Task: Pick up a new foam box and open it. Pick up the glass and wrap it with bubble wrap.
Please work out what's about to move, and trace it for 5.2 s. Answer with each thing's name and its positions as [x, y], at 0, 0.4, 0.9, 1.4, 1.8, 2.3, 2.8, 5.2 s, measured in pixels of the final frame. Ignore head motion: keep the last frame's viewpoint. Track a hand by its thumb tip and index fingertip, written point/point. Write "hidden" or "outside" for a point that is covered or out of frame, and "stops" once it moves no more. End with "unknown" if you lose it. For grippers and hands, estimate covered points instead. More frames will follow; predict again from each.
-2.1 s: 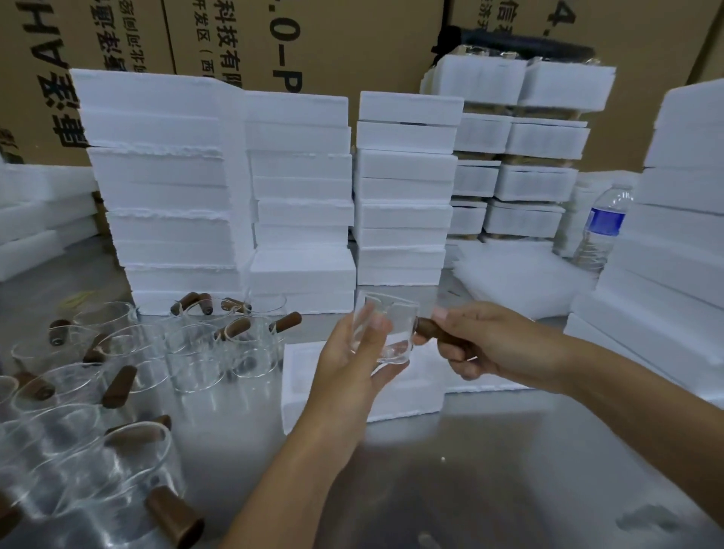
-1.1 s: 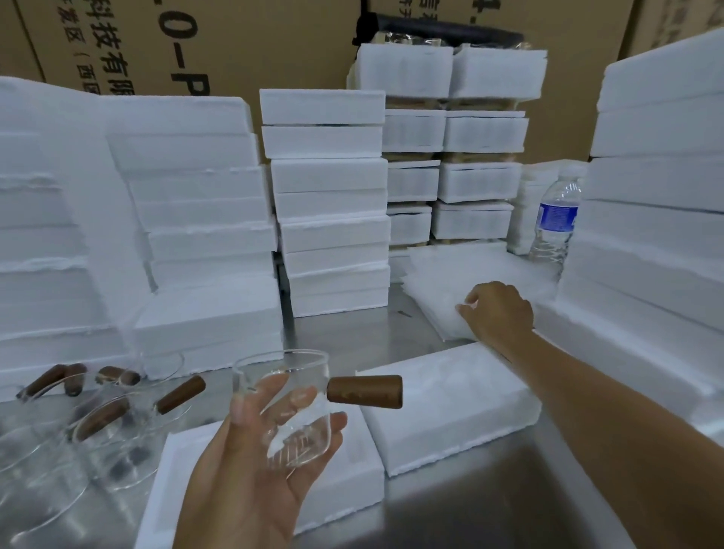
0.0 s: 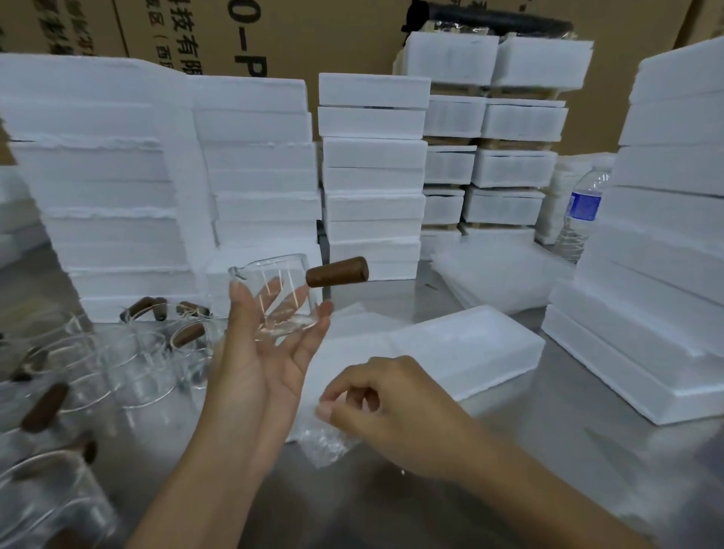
glass cup with wooden handle: [275, 295] [337, 323] [448, 262] [494, 268] [461, 262] [421, 292] [423, 303] [387, 328]
bubble wrap bag: [337, 379] [348, 404] [348, 404] [312, 362] [320, 368] [371, 359] [377, 367] [467, 378]
left hand: [235, 283]/[288, 275] [341, 315]/[331, 287] [438, 371]/[376, 288] [403, 322]/[382, 320] [402, 320]/[402, 333] [361, 340]/[371, 344] [366, 326]/[376, 332] [395, 327]/[380, 307]
right hand: [311, 401]/[313, 396] [434, 307]/[406, 313] [477, 286]/[454, 309] [525, 293]/[497, 304] [491, 291]/[469, 308] [458, 304]/[440, 333] [462, 310]/[454, 340] unknown

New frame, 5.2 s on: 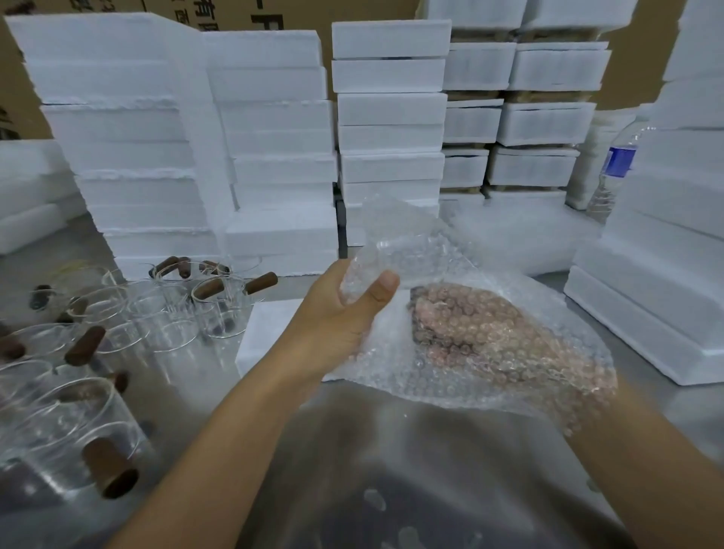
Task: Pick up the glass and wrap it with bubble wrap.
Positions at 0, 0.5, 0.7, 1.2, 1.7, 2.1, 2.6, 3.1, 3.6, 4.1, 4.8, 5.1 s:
glass cup with wooden handle: [390, 275] [381, 283] [376, 287] [314, 249] [324, 252] [385, 271] [375, 275] [377, 286] [409, 312] [411, 322] [407, 323] [404, 325]
bubble wrap bag: [464, 317] [460, 297] [459, 307] [380, 224] [397, 215] [441, 239] [415, 227] [411, 240] [434, 284] [425, 302] [418, 316] [410, 327]
left hand: [395, 269]/[387, 258] [417, 299]/[360, 230] [401, 261]/[386, 250] [309, 238]/[342, 239] [329, 249]/[354, 232] [401, 280]/[389, 245] [372, 267]/[369, 253] [381, 267]/[377, 238] [421, 292]/[414, 263] [448, 325]/[439, 268] [457, 337]/[420, 265] [466, 337]/[448, 281]

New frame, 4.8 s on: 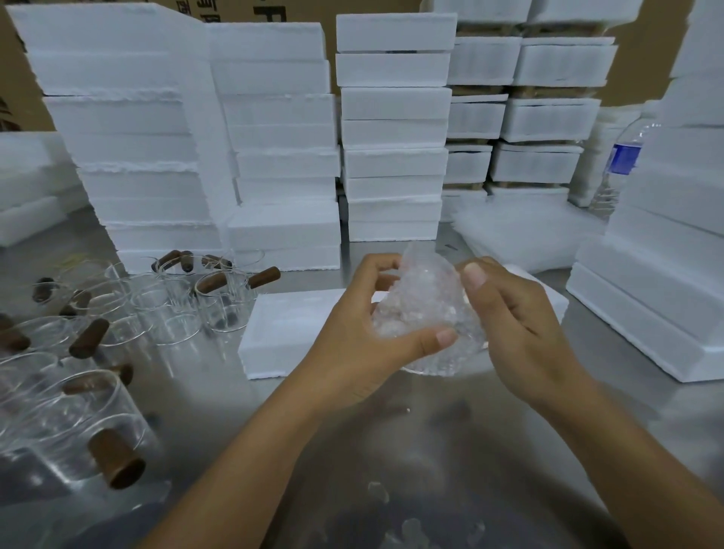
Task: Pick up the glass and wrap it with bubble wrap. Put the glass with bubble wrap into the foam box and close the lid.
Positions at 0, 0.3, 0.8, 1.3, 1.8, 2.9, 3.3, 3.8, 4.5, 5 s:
glass cup with wooden handle: [416, 317] [415, 318] [405, 303] [400, 282] [482, 250] [448, 310] [443, 306] stops
bubble wrap bag: [428, 310] [420, 320] [409, 303] [411, 282] [491, 250] [453, 310] stops
white foam box lid: [311, 331] [311, 331] [311, 331] [311, 331] [311, 331] [311, 331] [304, 335] [338, 197] [415, 235] [411, 251]
white foam box base: [520, 306] [520, 306] [520, 306] [520, 306] [520, 306] [485, 348] [411, 351] stops
left hand: [462, 332]/[425, 261] [471, 332]/[454, 277] [466, 334]/[428, 254] [435, 296]/[389, 230] [441, 302]/[426, 261] [443, 352]/[455, 333] [401, 365]/[384, 304] [355, 234]/[332, 184] [362, 248]/[371, 216] [337, 249]/[346, 253]
right hand: [461, 264]/[436, 304] [473, 271]/[443, 318] [453, 284]/[416, 327] [480, 246]/[453, 256] [539, 240]/[540, 237] [483, 312]/[479, 309] [549, 279]/[523, 263] [532, 302]/[524, 280] [540, 230]/[484, 227] [529, 238]/[484, 238]

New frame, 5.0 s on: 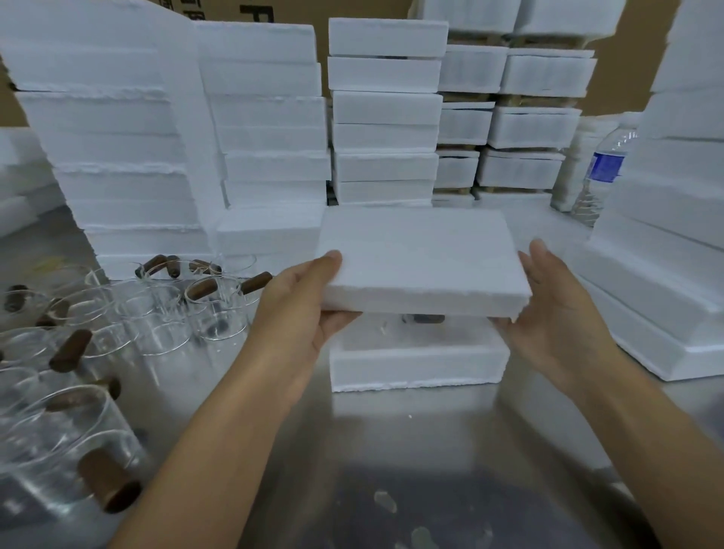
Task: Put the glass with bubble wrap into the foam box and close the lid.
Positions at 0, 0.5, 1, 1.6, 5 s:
white foam box lid: [423, 260] [419, 292] [409, 301] [412, 311] [395, 221]
white foam box base: [419, 355] [419, 355] [419, 355] [412, 370] [379, 245]
white foam box lid: [269, 229] [269, 229] [269, 229] [269, 229] [251, 231]
white foam box base: [269, 264] [269, 264] [269, 264] [269, 264] [245, 260]
left hand: [338, 256]/[345, 259] [349, 273]/[325, 305] [345, 282]/[336, 260] [347, 288]/[351, 296] unknown
right hand: [527, 246]/[481, 244] [493, 266]/[465, 266] [461, 286]/[467, 248] [463, 293]/[469, 259] [261, 225]/[303, 243]

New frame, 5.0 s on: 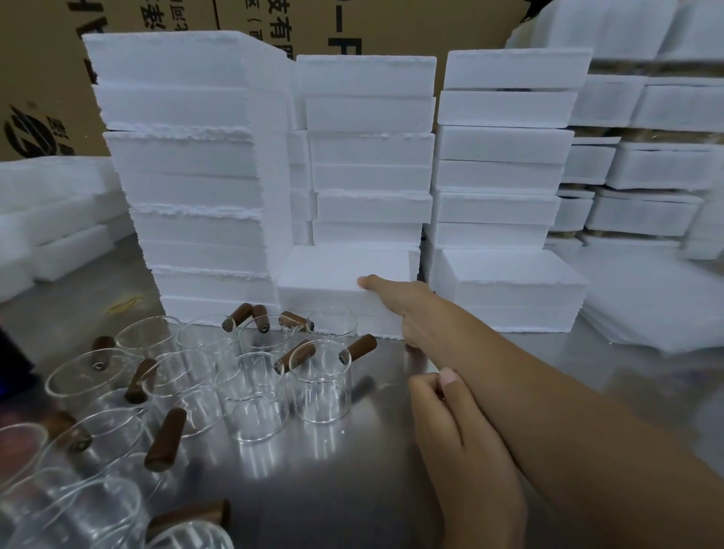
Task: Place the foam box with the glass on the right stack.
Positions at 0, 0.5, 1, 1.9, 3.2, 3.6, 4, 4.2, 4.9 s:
white foam box lid: [345, 281] [352, 273] [408, 172] outside outside stops
white foam box base: [351, 323] [351, 316] [378, 238] outside [608, 452] [580, 462] stops
glass cup with wooden handle: [320, 381] [320, 381] [320, 381] [320, 381] [320, 381] [323, 370] [326, 360] [327, 356] [469, 341]
right hand: [358, 275]/[394, 292] [358, 271]/[390, 287] [427, 198]/[439, 218] outside [428, 433]/[418, 386] unknown

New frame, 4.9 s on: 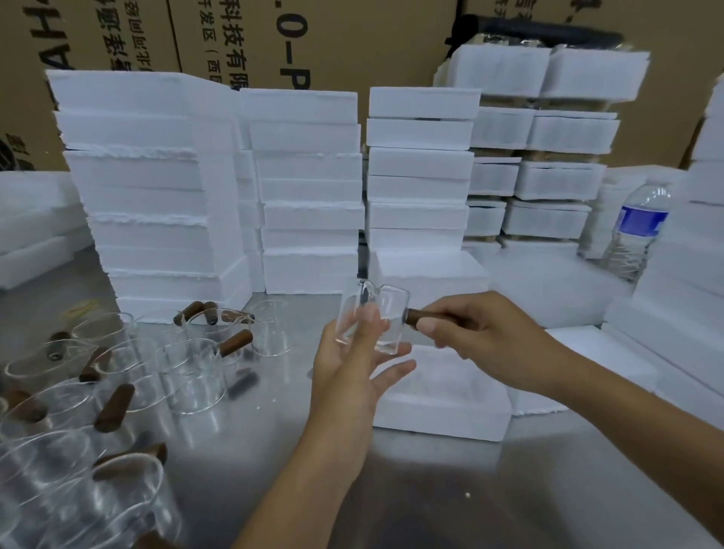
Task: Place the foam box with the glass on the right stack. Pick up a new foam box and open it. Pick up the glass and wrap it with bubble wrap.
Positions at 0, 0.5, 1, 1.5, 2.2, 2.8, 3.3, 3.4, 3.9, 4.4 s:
glass cup with wooden handle: [373, 317] [358, 321] [367, 325] [352, 303] [363, 315] [434, 309] [577, 272] [575, 271] [525, 264] [481, 311]
bubble wrap bag: [549, 285] [550, 278] [545, 278] [483, 252] [441, 392] [441, 392] [432, 384] [420, 380] [393, 372] [402, 347]
left hand: [377, 306]/[373, 298] [365, 310]/[366, 306] [375, 311]/[375, 300] [355, 286]/[370, 283] [382, 301]/[385, 304] [493, 365]/[429, 302] [538, 382]/[512, 363] [530, 379]/[504, 359] [439, 351]/[448, 364] [413, 328]/[420, 337]
right hand: [413, 317]/[411, 334] [533, 299]/[527, 293] [554, 283]/[551, 290] [444, 277]/[450, 280] [489, 333]/[471, 333] [481, 346]/[461, 356] [590, 304]/[568, 321] [590, 305]/[567, 323] [546, 308]/[515, 325] [530, 336]/[505, 370]

